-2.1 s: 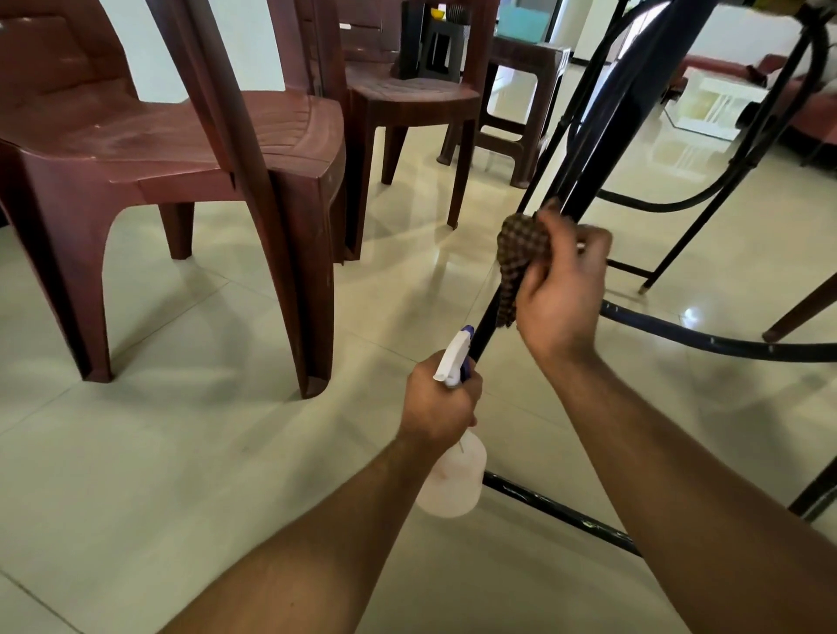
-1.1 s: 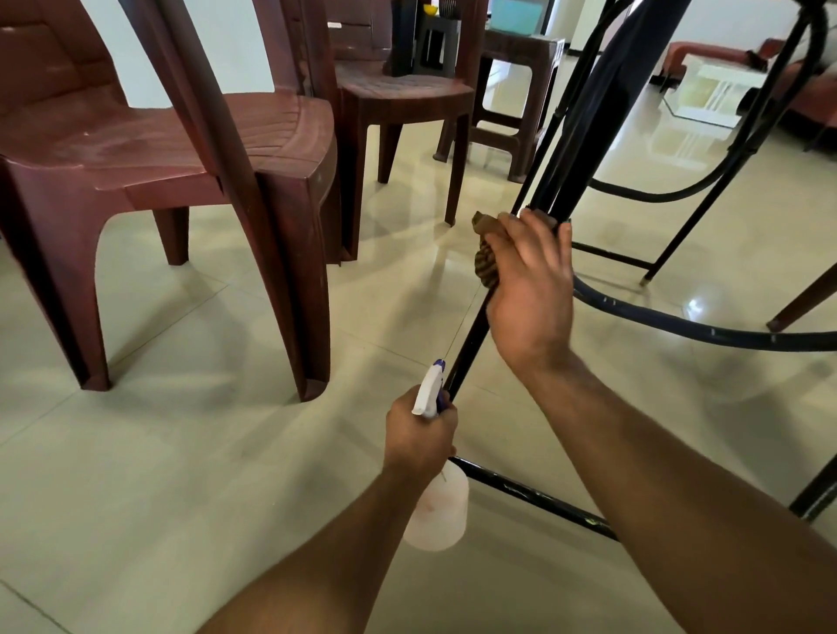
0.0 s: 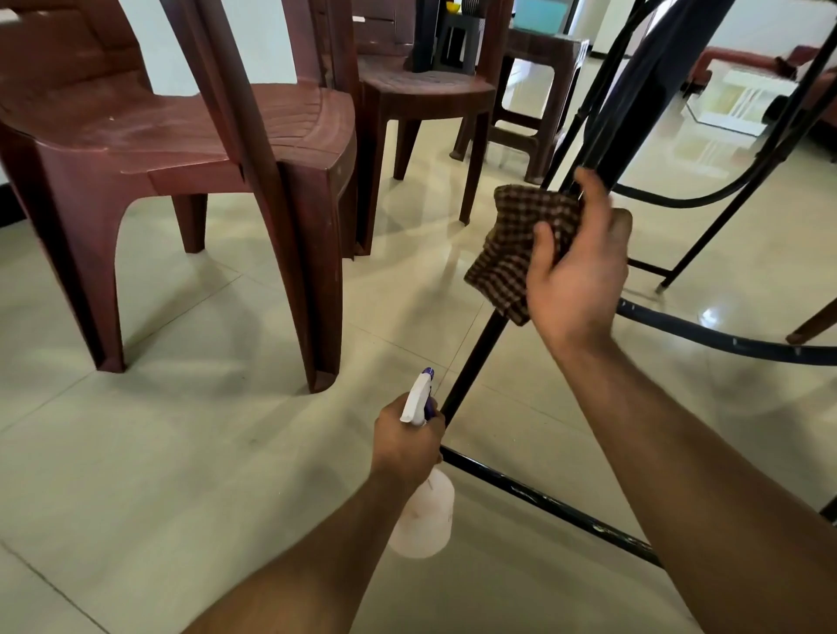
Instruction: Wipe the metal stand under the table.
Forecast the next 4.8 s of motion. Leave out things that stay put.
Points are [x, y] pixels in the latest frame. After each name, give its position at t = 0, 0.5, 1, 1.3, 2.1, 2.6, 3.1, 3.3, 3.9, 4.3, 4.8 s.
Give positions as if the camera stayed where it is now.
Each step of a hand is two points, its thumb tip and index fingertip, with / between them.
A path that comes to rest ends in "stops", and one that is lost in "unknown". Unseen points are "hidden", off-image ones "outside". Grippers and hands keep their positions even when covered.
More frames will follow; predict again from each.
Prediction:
translucent spray bottle with white and blue trigger: [425, 488] [423, 493] [387, 539] [373, 536] [389, 533] [403, 548] [443, 602] [464, 602] [534, 626] outside outside
brown checkered cloth: [519, 248] [498, 284] [432, 420] [431, 422] [437, 496] [460, 484] [551, 521] [514, 527] [620, 556] [671, 590] [706, 628]
left hand: [435, 417]/[431, 408] [440, 426]/[442, 417] [401, 471]/[405, 469] [387, 470]/[390, 468] [417, 468]/[416, 470] [429, 484]/[440, 483] [479, 550]/[477, 546] [504, 549]/[500, 544] [573, 578]/[577, 574] [630, 606]/[638, 601] outside
right hand: [549, 225]/[581, 186] [506, 330]/[498, 295] [455, 422]/[433, 397] [453, 436]/[431, 406] [457, 499]/[448, 500] [462, 497]/[448, 476] [547, 534]/[536, 504] [528, 543]/[509, 511] [620, 569]/[615, 542] [674, 609]/[657, 581] [725, 627]/[708, 610]

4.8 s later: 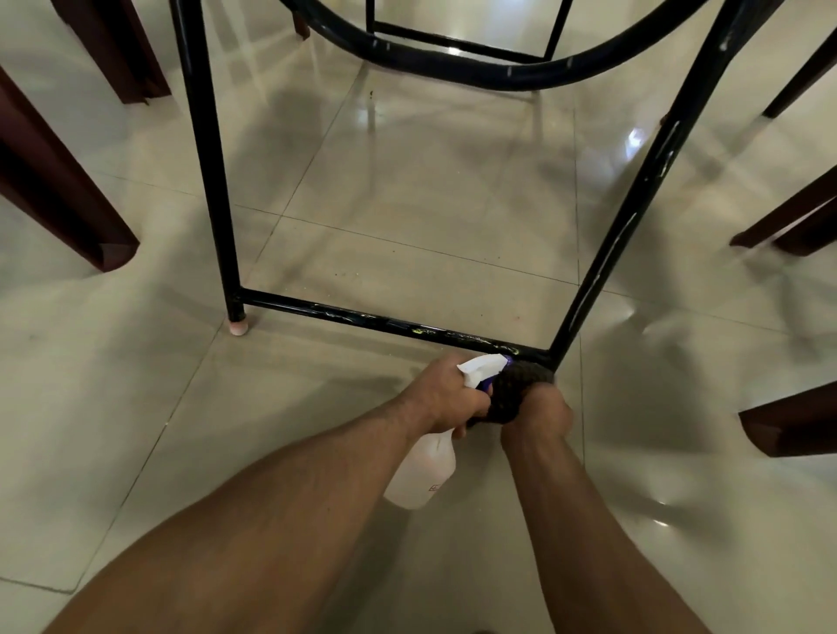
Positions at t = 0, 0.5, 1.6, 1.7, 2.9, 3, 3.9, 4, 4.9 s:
translucent spray bottle with white and blue trigger: [430, 447] [378, 420] [268, 403] [260, 403] [223, 391] [205, 392] [202, 381] [194, 395] [397, 407]
brown checkered cloth: [515, 390] [503, 340] [357, 304] [372, 307] [273, 296] [252, 282] [282, 296] [249, 285] [502, 348]
left hand: [474, 406]/[478, 399] [412, 370]/[415, 366] [296, 342]/[303, 340] [287, 342]/[294, 341] [234, 330]/[241, 322] [225, 331]/[231, 323] [208, 319]/[210, 315] [212, 323]/[210, 322] [435, 353]/[440, 353]
right hand: [528, 385]/[519, 375] [503, 381]/[520, 340] [369, 345]/[389, 297] [397, 348]/[423, 306] [276, 323]/[288, 274] [261, 324]/[249, 266] [287, 337]/[279, 280] [257, 328]/[244, 272] [496, 383]/[520, 333]

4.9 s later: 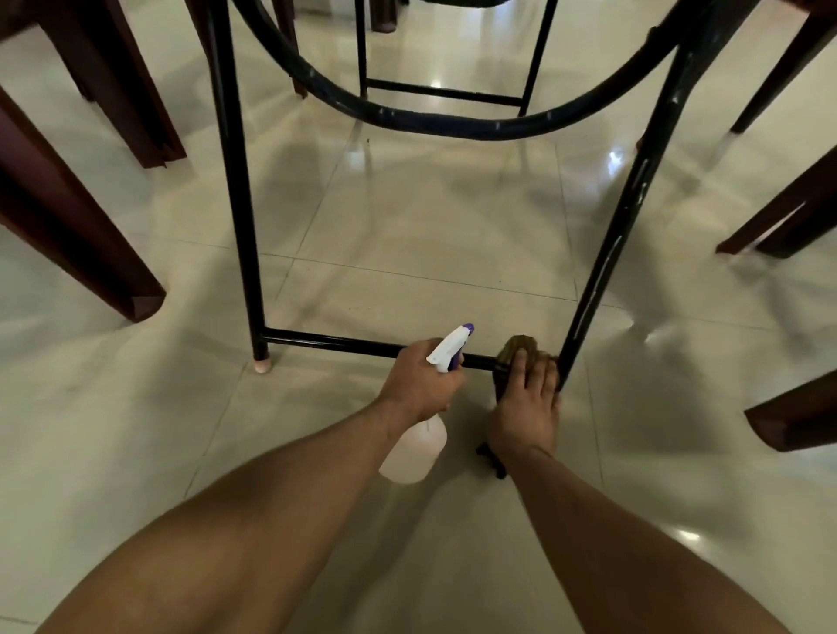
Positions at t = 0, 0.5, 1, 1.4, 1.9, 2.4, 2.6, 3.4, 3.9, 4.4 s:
translucent spray bottle with white and blue trigger: [421, 429] [488, 441] [506, 443] [526, 431] [543, 397] [575, 333] [590, 308] [591, 278] [543, 286] [541, 289]
brown checkered cloth: [513, 366] [607, 409] [577, 386] [584, 370] [608, 328] [632, 276] [651, 179] [703, 59] [639, 117] [645, 93]
left hand: [452, 375]/[457, 375] [514, 387]/[515, 387] [537, 389]/[539, 391] [556, 374]/[560, 376] [575, 335]/[577, 334] [600, 260]/[608, 259] [621, 227]/[629, 225] [621, 195]/[625, 187] [569, 207]/[576, 200] [569, 211]/[571, 206]
right hand: [511, 399]/[529, 350] [612, 375]/[589, 369] [596, 377]/[566, 367] [608, 375]/[566, 342] [629, 324]/[590, 300] [660, 266]/[618, 217] [672, 219]/[638, 148] [695, 106]/[737, 27] [657, 132]/[673, 89] [672, 95]/[687, 40]

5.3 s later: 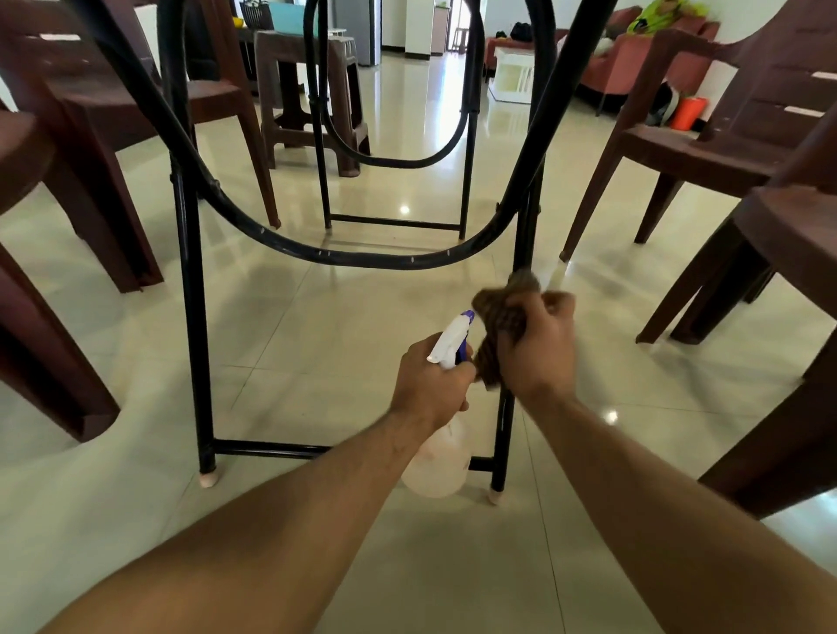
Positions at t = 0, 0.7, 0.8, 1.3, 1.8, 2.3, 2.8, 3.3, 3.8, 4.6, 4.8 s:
translucent spray bottle with white and blue trigger: [441, 431] [426, 431] [425, 435] [430, 493] [425, 502] [443, 502] [428, 490] [440, 507] [436, 492] [447, 483] [443, 479]
brown checkered cloth: [500, 324] [492, 328] [492, 399] [493, 440] [489, 456] [494, 466] [479, 473] [495, 461] [487, 469] [504, 409] [509, 408]
left hand: [463, 371]/[464, 368] [444, 375]/[447, 371] [444, 378]/[450, 375] [465, 436]/[476, 430] [458, 446]/[464, 441] [469, 448]/[476, 441] [454, 435]/[461, 430] [469, 456]/[477, 451] [460, 439]/[467, 436] [469, 427]/[473, 421] [469, 422]/[473, 416]
right hand: [509, 327]/[515, 301] [493, 343]/[516, 354] [490, 384]/[511, 401] [486, 427]/[500, 438] [499, 466]/[501, 447] [496, 474]/[504, 451] [488, 486]/[496, 466] [478, 476]/[504, 461] [489, 483]/[498, 466] [520, 409]/[502, 391] [524, 400]/[509, 389]

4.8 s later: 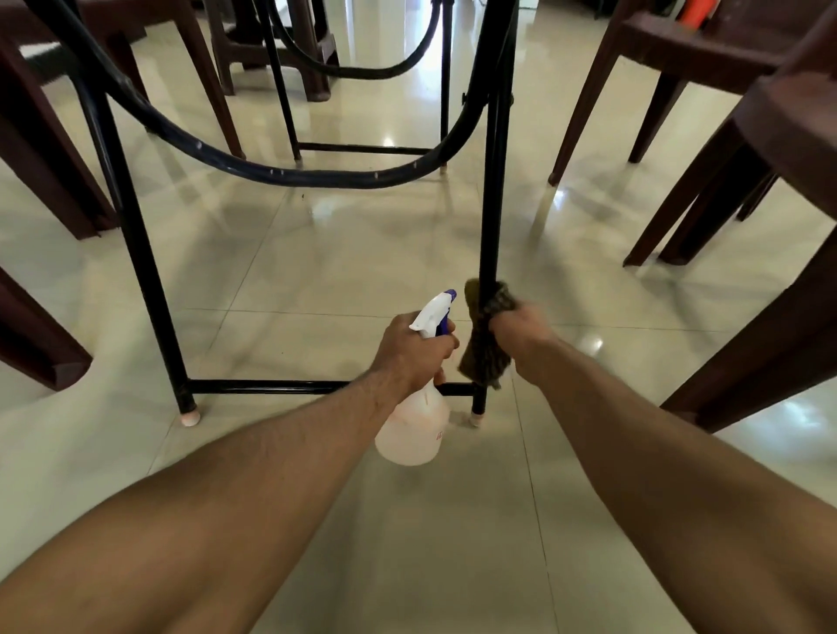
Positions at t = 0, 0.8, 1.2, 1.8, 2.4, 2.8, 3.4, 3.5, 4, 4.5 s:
translucent spray bottle with white and blue trigger: [417, 401] [413, 394] [448, 410] hidden hidden hidden outside outside outside outside
brown checkered cloth: [485, 331] [481, 347] [511, 308] hidden hidden outside outside outside outside outside
left hand: [442, 345]/[446, 340] [435, 332]/[443, 321] [472, 327]/[467, 347] unknown
right hand: [501, 322]/[485, 312] [502, 336]/[489, 333] [511, 332]/[490, 300] unknown

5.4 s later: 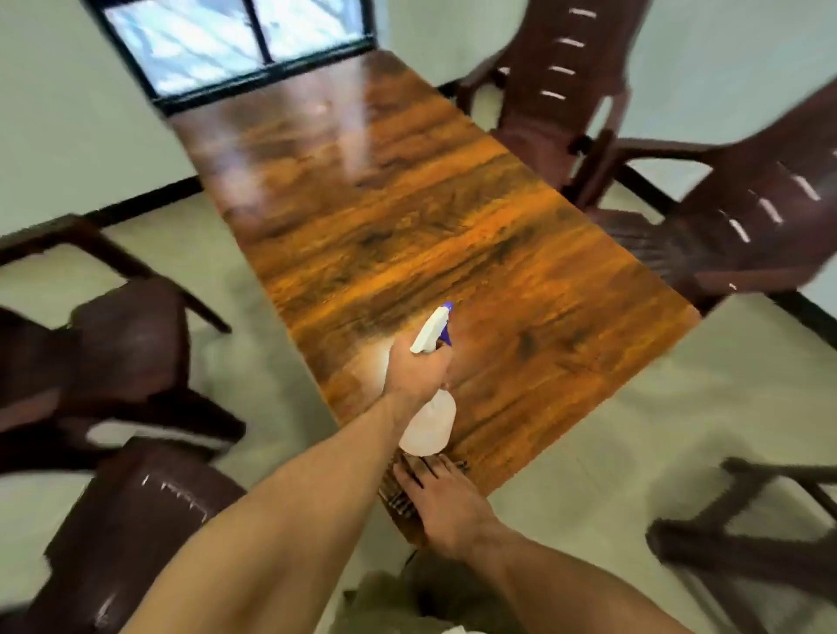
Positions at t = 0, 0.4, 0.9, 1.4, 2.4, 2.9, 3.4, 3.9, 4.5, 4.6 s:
translucent spray bottle with white and blue trigger: [429, 400] [385, 577] [461, 598] [424, 505] [422, 446] [420, 448] [422, 458] stops
brown checkered cloth: [403, 490] [450, 535] [479, 508] [432, 469] [419, 398] [411, 389] [407, 400] [406, 403] [415, 414] [419, 429]
left hand: [443, 359]/[438, 354] [367, 521]/[371, 531] [438, 562]/[425, 548] [424, 491]/[417, 482] [414, 420]/[420, 422] [410, 421]/[418, 423] [412, 430]/[416, 436] [414, 446]/[417, 451] [422, 454]/[422, 459] [424, 455]/[425, 457]
right hand: [421, 504]/[396, 453] [471, 566]/[458, 518] [492, 512]/[480, 512] [442, 457]/[441, 461] [424, 404]/[414, 398] [416, 398]/[403, 392] [420, 406]/[408, 398] [420, 423]/[405, 407] [424, 433]/[407, 418] [430, 435]/[411, 423]

